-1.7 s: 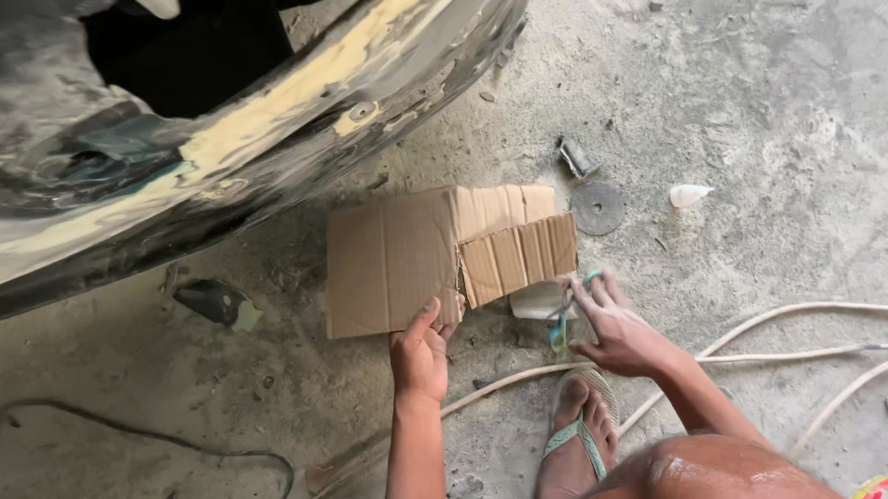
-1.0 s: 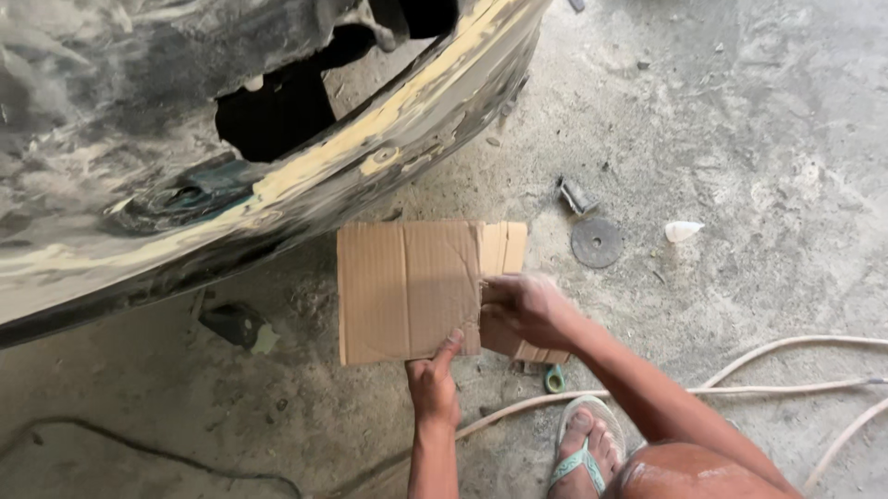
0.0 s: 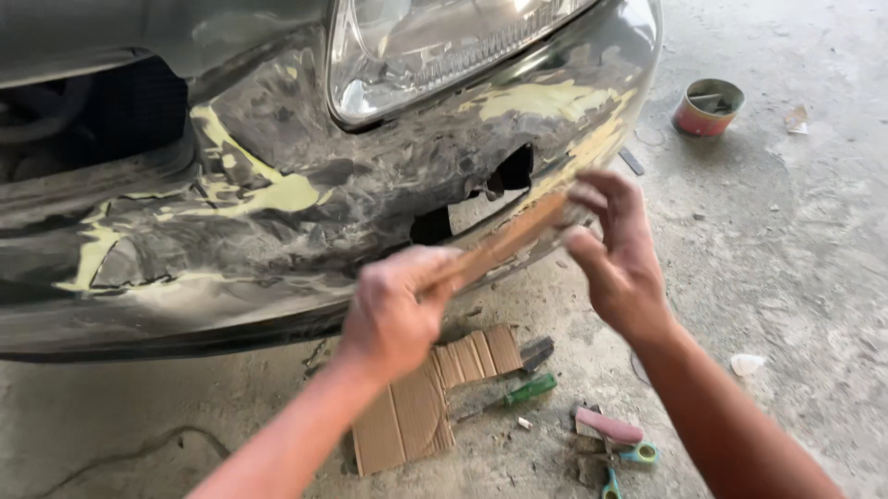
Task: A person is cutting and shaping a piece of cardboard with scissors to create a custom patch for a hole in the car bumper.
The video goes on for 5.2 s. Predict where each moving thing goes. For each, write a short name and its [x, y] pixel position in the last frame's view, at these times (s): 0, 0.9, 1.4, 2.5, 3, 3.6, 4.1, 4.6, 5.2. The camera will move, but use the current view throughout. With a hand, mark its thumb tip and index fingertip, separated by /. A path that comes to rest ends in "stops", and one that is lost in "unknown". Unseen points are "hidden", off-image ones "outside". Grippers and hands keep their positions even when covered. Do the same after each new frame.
small cardboard patch: [502, 243] [478, 200] [488, 194] [529, 255] [537, 352] [525, 377] [514, 370] [502, 366] [518, 367]
blue-handled scissors: [615, 462] [615, 462] [615, 462] [615, 462] [615, 462] [594, 472] [576, 473] [595, 472] [586, 390]
left hand: [463, 283]/[477, 272] [420, 233]/[407, 222] [429, 223]/[422, 220] [461, 300]/[451, 300] [561, 414]/[560, 411] [559, 402]/[551, 398] [543, 390]/[540, 387] [534, 383]/[520, 363] [556, 389]/[553, 391]
right hand: [560, 227]/[568, 188] [517, 195]/[550, 165] [543, 173]/[566, 150] [599, 347]/[598, 350] [630, 493]/[640, 451] outside/[619, 481] outside/[598, 484] outside/[590, 484] [579, 421]/[568, 410]

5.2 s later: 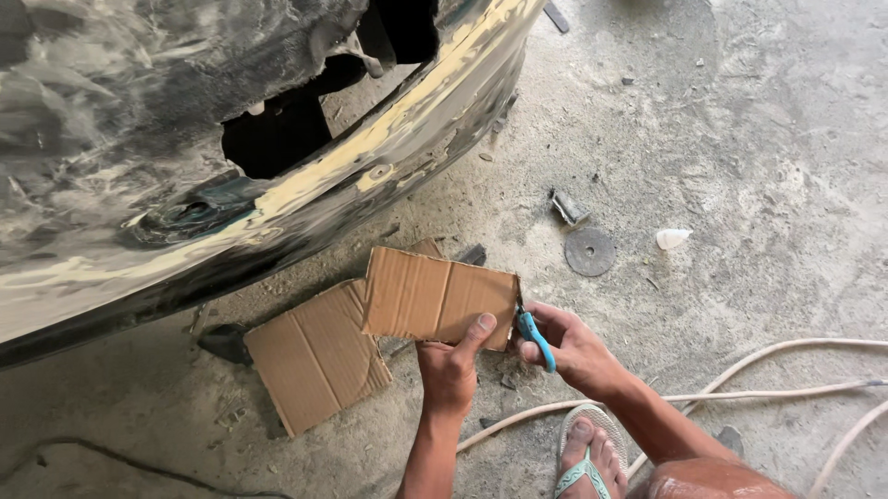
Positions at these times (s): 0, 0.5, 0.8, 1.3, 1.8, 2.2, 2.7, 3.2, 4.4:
small cardboard patch: [441, 298] [442, 294] [449, 291] [456, 294] [508, 295] [401, 133] [340, 68] [330, 56] [347, 26]
blue-handled scissors: [530, 327] [533, 326] [536, 328] [541, 334] [565, 312] stops
left hand: [490, 317]/[486, 319] [490, 323]/[461, 293] [500, 324]/[479, 297] [500, 326]/[487, 305] [482, 342]/[472, 331] [312, 188]/[311, 189] [227, 126]/[171, 48] [229, 131]/[179, 62] [269, 71]/[227, 70]
right hand: [520, 352]/[504, 333] [515, 356]/[508, 334] [517, 354]/[508, 335] [523, 363]/[518, 350] [580, 335]/[587, 283] [563, 207]/[633, 96] [416, 52]/outside [413, 27]/outside [415, 36]/outside

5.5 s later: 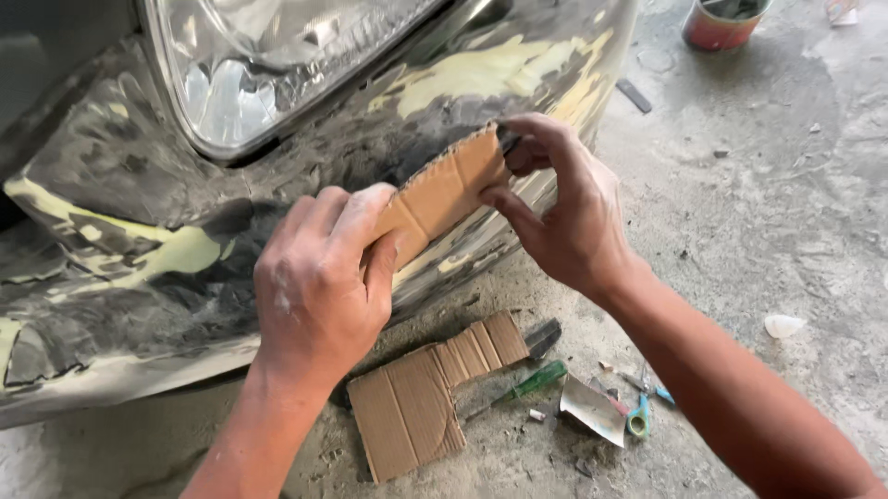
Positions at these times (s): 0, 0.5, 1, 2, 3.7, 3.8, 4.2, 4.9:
small cardboard patch: [437, 198] [429, 196] [410, 196] [506, 222] [507, 188] [503, 202] [487, 198] [582, 295]
blue-handled scissors: [644, 396] [644, 396] [644, 396] [644, 396] [644, 396] [644, 396] [644, 396] [669, 410]
left hand: [389, 229]/[386, 191] [392, 226]/[381, 200] [381, 225]/[348, 219] unknown
right hand: [481, 193]/[513, 125] [476, 170]/[505, 137] [465, 161]/[459, 116] [544, 139]/[512, 122] unknown

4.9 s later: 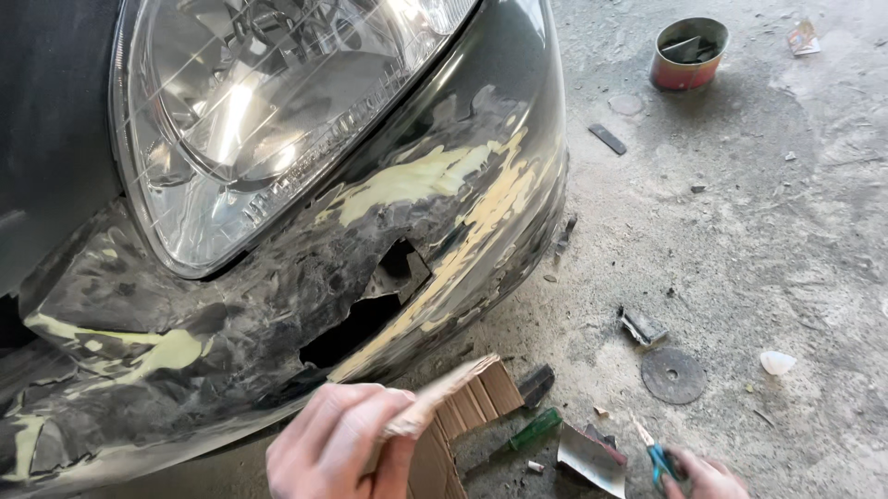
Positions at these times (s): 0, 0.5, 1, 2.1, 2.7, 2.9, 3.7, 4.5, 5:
small cardboard patch: [441, 392] [405, 482] outside outside outside [379, 421] [379, 287] [382, 280] [378, 288]
blue-handled scissors: [656, 452] outside outside outside outside [571, 447] [561, 441] [564, 427] [545, 422]
left hand: [419, 410]/[409, 394] [400, 447]/[380, 470] [384, 478]/outside outside outside [386, 419]/[364, 419] [380, 285]/[346, 286] [392, 284]/[349, 288] [378, 287]/[354, 281]
right hand: [663, 480]/[667, 442] outside outside outside outside [546, 475]/[547, 436] [545, 464]/[539, 437] [543, 448]/[544, 425] [529, 450]/[528, 398]

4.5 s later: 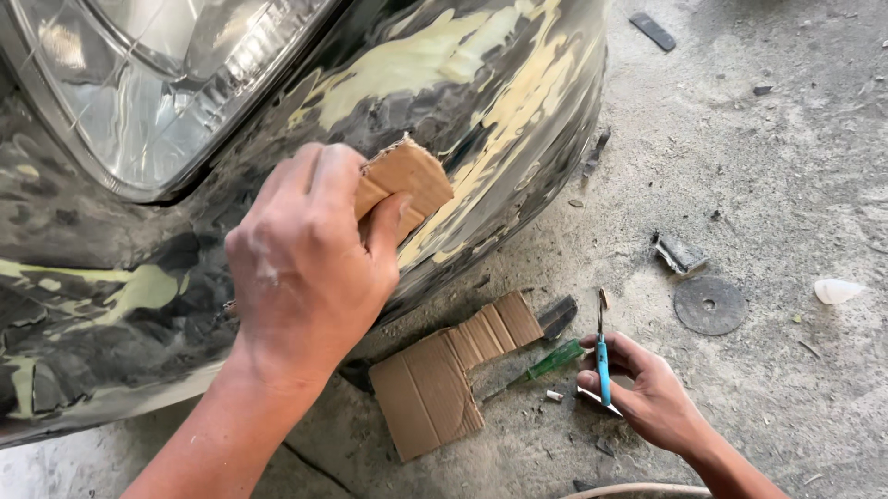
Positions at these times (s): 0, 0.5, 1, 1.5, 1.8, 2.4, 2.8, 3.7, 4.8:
small cardboard patch: [395, 191] [392, 201] [432, 400] [392, 438] [399, 446] [401, 459] [406, 456] [405, 466] [425, 488]
blue-handled scissors: [602, 358] [584, 353] [549, 439] [515, 479] [506, 486] outside outside outside [523, 493]
left hand: [408, 198]/[355, 202] [392, 199]/[360, 191] [431, 375]/[384, 393] [402, 409]/[358, 426] [410, 420]/[361, 436] [418, 426]/[378, 440] [419, 423]/[372, 438] [429, 432]/[382, 441] [459, 456]/[416, 454]
right hand: [578, 379]/[579, 355] [566, 382]/[563, 328] outside/[517, 415] outside/[474, 436] outside/[491, 482] outside/[489, 491] outside outside/[489, 498] outside

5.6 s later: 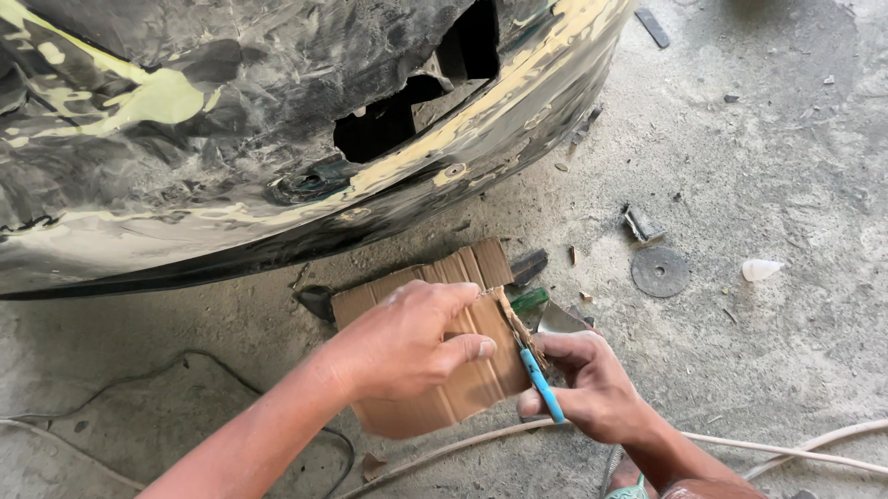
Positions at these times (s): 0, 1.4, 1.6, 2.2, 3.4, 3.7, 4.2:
small cardboard patch: [447, 367] [436, 154] [451, 38] [480, 61] [483, 30] [473, 59] [468, 57]
blue-handled scissors: [533, 367] [598, 292] [609, 287] [623, 289] stops
left hand: [492, 345]/[454, 337] [413, 162]/[410, 133] [439, 45]/outside [451, 64]/[444, 36] [490, 38]/outside [499, 44]/outside [488, 38]/outside
right hand: [514, 406]/[499, 376] [575, 305]/[612, 254] [596, 311]/[632, 267] [615, 218]/[641, 175] [511, 98]/[539, 39] [498, 138]/[508, 87] [507, 124]/[509, 104]

